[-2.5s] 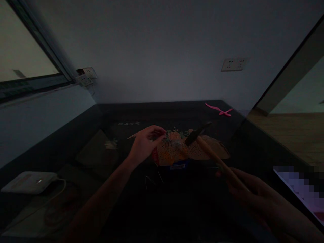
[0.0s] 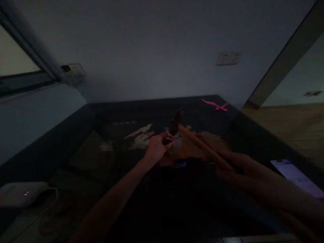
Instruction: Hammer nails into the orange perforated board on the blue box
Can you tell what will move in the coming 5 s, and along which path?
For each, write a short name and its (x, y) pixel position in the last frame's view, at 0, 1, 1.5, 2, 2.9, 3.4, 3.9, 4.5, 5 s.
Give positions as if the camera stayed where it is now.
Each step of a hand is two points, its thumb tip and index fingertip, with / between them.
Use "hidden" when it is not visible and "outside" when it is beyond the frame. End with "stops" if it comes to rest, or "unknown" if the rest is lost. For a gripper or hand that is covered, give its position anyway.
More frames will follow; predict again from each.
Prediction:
wooden-handled hammer: (204, 147) (198, 154) (201, 151) (201, 149) (200, 150) (197, 154) (200, 154) (228, 164) (243, 191)
left hand: (172, 143)/(174, 140) (173, 143)/(171, 135) (173, 143)/(172, 136) (173, 143)/(172, 136) (172, 143)/(173, 137) (172, 143)/(173, 137) (172, 142)/(173, 137) (145, 145)/(146, 141) (145, 188)/(147, 187)
right hand: (214, 171)/(204, 154) (211, 175)/(203, 161) (213, 174)/(204, 158) (213, 174)/(204, 159) (211, 174)/(202, 159) (209, 176)/(200, 162) (210, 176)/(200, 162) (241, 197)/(227, 179) outside/(243, 217)

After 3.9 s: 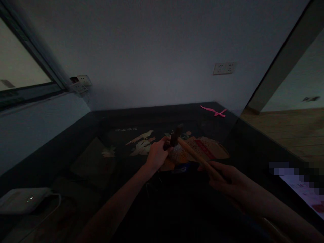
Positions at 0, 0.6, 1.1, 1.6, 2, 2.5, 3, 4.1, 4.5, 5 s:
wooden-handled hammer: (198, 158) (225, 168) (241, 194) (228, 178) (219, 156) (208, 149) (205, 150) (202, 156) stops
small metal nail: hidden hidden hidden (153, 178) (176, 139) (176, 143) (175, 144) hidden hidden hidden
left hand: (171, 148)/(172, 142) (146, 150)/(147, 146) (145, 194)/(148, 193) (148, 182)/(154, 175) (174, 141)/(176, 140) (175, 145)/(176, 144) (175, 146)/(175, 144) (176, 149)/(178, 145) stops
right hand: (208, 180)/(199, 166) (238, 200)/(225, 183) outside/(242, 221) (239, 219)/(227, 200) (226, 183)/(215, 172) (210, 169)/(203, 160) (215, 171)/(206, 156) (213, 178)/(205, 166) (214, 176)/(205, 163) (212, 175)/(204, 162)

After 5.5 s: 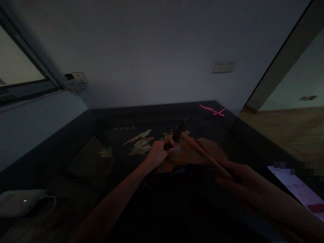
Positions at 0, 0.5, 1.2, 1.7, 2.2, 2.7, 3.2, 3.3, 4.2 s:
wooden-handled hammer: (204, 153) (203, 153) (201, 158) (201, 157) (212, 161) (214, 164) (218, 164) (218, 163) (214, 161)
left hand: (173, 149)/(175, 148) (174, 149)/(175, 149) (173, 148)/(175, 146) (174, 148)/(176, 146) (170, 148)/(170, 137) (148, 189)/(152, 187) (148, 186)/(151, 186) (149, 190)/(153, 189) (176, 145)/(177, 145)
right hand: (215, 177)/(206, 161) (213, 178)/(203, 161) (209, 180)/(198, 165) (211, 182)/(200, 166) (217, 187)/(208, 168) (223, 195)/(213, 176) (227, 192)/(218, 176) (226, 192)/(218, 176) (223, 190)/(214, 174)

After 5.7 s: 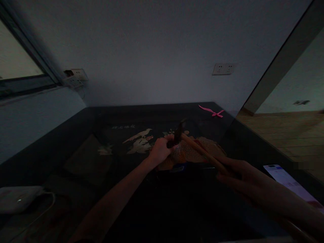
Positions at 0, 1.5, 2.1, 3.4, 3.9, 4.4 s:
wooden-handled hammer: (204, 153) (209, 152) (203, 155) (206, 154) (207, 154) (214, 157)
left hand: (177, 146)/(178, 144) (177, 146)/(178, 146) (176, 147)/(178, 145) (176, 146)/(178, 145) (176, 146)/(178, 146) (177, 145)/(180, 137)
right hand: (217, 176)/(207, 165) (218, 176)/(209, 161) (213, 177)/(205, 163) (216, 179)/(206, 162) (215, 180)/(205, 162) (220, 184)/(211, 168)

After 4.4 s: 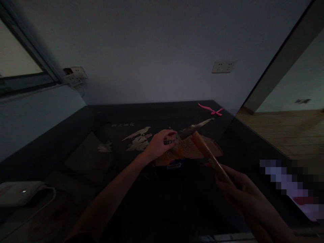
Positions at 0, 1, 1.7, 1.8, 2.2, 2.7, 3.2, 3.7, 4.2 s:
wooden-handled hammer: (209, 154) (217, 164) (217, 165) (218, 165) (216, 161) (212, 143) (206, 145) (202, 150) (202, 153)
left hand: (174, 142)/(177, 134) (148, 182)/(149, 184) (176, 137)/(176, 135) (176, 139)/(177, 139) (176, 141)/(178, 141) (175, 143)/(176, 142) stops
right hand: (214, 179)/(207, 164) (219, 189)/(211, 179) (221, 192)/(212, 181) (222, 192)/(214, 181) (219, 188)/(211, 176) (220, 171)/(212, 153) (213, 173)/(204, 156) (210, 173)/(201, 159) (210, 175)/(202, 163)

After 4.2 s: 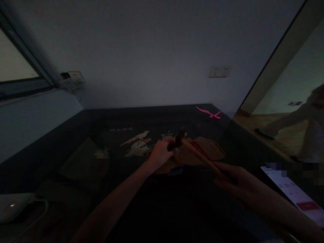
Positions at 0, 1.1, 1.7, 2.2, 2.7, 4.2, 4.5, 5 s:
wooden-handled hammer: (204, 159) (204, 157) (205, 157) (206, 155) (212, 159) (218, 169) (216, 169) (215, 169)
small metal nail: hidden hidden hidden hidden hidden (178, 185) (177, 144) (178, 146)
left hand: (174, 149)/(178, 146) (174, 149)/(177, 146) (174, 149)/(176, 147) (175, 149)/(175, 148) (175, 148)/(176, 147) (173, 186)/(180, 187) (177, 142)/(177, 141) (178, 145)/(178, 145)
right hand: (213, 183)/(204, 169) (213, 181)/(204, 166) (214, 182)/(204, 167) (215, 181)/(206, 165) (222, 189)/(213, 173) (221, 193)/(211, 180) (220, 192)/(208, 180) (218, 192)/(208, 180)

